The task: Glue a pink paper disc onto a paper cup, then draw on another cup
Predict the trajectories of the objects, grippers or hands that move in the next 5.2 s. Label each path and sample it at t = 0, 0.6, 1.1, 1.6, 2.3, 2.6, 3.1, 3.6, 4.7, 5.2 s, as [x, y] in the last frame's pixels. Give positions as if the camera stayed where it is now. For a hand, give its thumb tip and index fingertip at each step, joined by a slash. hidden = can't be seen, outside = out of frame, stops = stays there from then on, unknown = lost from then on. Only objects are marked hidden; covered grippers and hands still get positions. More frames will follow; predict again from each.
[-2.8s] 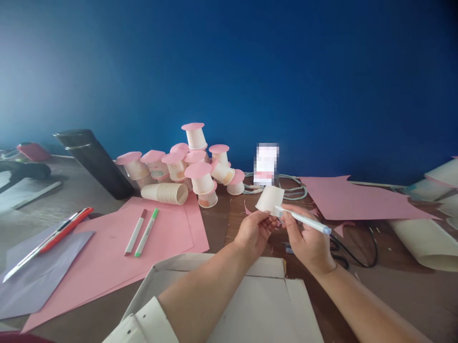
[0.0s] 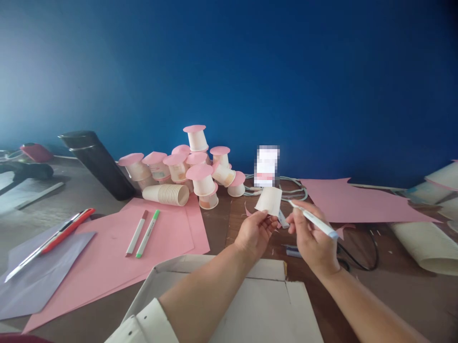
white paper cup: [269, 201] [282, 204] [282, 202] [274, 199] [271, 198] [270, 198] [272, 199] stops
white marker with light blue end: [313, 220] [306, 211] [304, 210] [312, 213] [304, 223] [309, 222] [313, 224] [311, 223] [307, 223] [305, 224]
left hand: [266, 212]/[269, 212] [287, 220]/[290, 216] [279, 215]/[282, 214] [273, 210]/[274, 211] [273, 210]/[273, 212] [269, 210]/[268, 211] [266, 209]/[268, 210] [268, 210]/[270, 212] [268, 210]/[271, 212] [272, 210]/[272, 213]
right hand: [294, 212]/[291, 203] [293, 202]/[292, 197] [294, 201]/[292, 196] [302, 208]/[301, 193] [291, 217]/[290, 206] [293, 217]/[292, 206] [293, 215]/[293, 205] [291, 216]/[290, 207] [289, 217]/[288, 208] [288, 218]/[286, 208]

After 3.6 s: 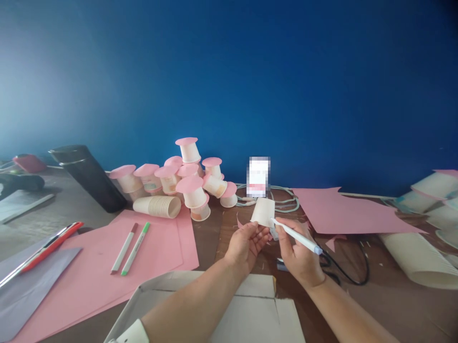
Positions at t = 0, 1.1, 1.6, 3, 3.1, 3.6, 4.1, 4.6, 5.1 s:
white marker with light blue end: [298, 236] [294, 236] [292, 237] [287, 237] [287, 237] [288, 237] [294, 237] stops
left hand: [257, 223]/[259, 224] [258, 223]/[260, 224] [261, 223]/[262, 226] [267, 225]/[270, 228] stops
right hand: [279, 229]/[278, 220] [277, 230]/[276, 221] [275, 231]/[274, 221] [271, 232]/[269, 224] [272, 232]/[269, 224] [272, 232]/[269, 225] [277, 231]/[275, 222] unknown

